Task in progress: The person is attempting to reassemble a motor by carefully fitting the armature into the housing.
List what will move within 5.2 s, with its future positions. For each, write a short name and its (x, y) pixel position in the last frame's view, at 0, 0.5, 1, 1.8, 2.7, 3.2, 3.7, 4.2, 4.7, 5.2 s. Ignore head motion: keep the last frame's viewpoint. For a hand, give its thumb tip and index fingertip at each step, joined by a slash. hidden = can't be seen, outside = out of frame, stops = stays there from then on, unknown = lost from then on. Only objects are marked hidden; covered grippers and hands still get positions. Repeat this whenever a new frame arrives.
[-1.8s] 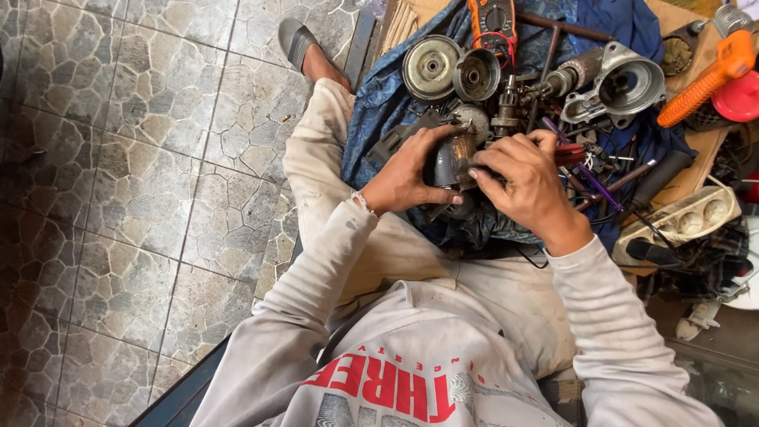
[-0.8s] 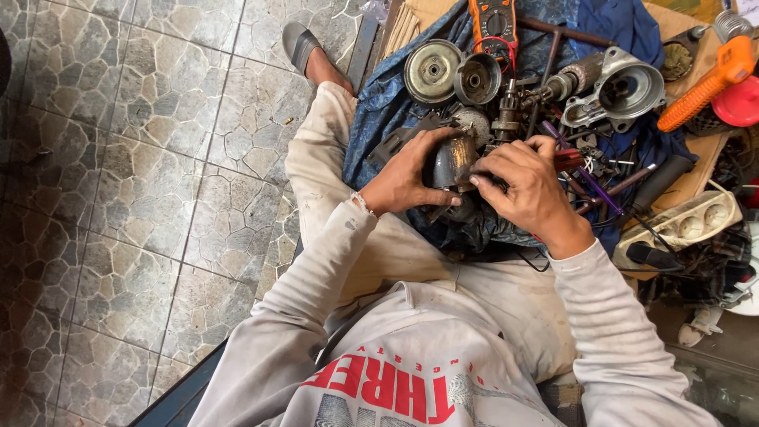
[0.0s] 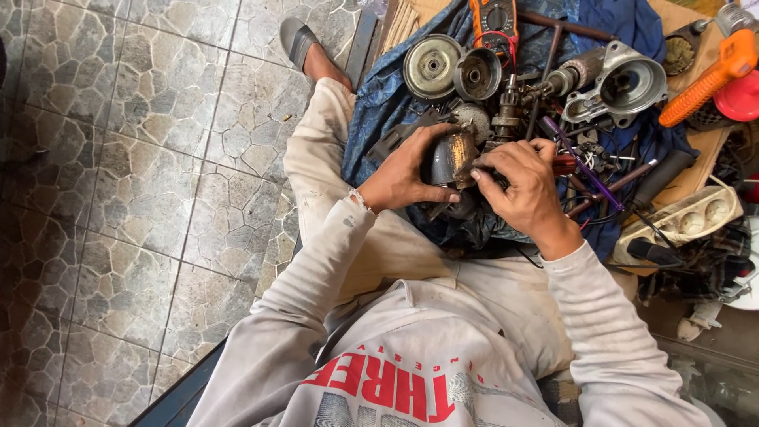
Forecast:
red-handled screwdriver: (561, 165) (565, 161) (561, 167) (563, 156) (554, 142) (558, 145) (554, 161) (556, 173) (561, 175) (565, 171)
left hand: (461, 202)/(456, 121) (462, 202)/(457, 122) (462, 201)/(457, 121) (462, 199)/(442, 118) (462, 204)/(444, 132) (458, 207)/(441, 129) (458, 203)/(441, 128) (455, 205)/(435, 123) (455, 204)/(443, 132) (456, 202)/(443, 130)
right hand: (473, 174)/(477, 167) (474, 172)/(479, 166) (474, 175)/(478, 168) (471, 165)/(471, 157) (465, 142)/(470, 132) (467, 151)/(469, 141) (468, 157)/(471, 148) (475, 164)/(478, 157) (477, 154)/(481, 146) (476, 157)/(479, 149)

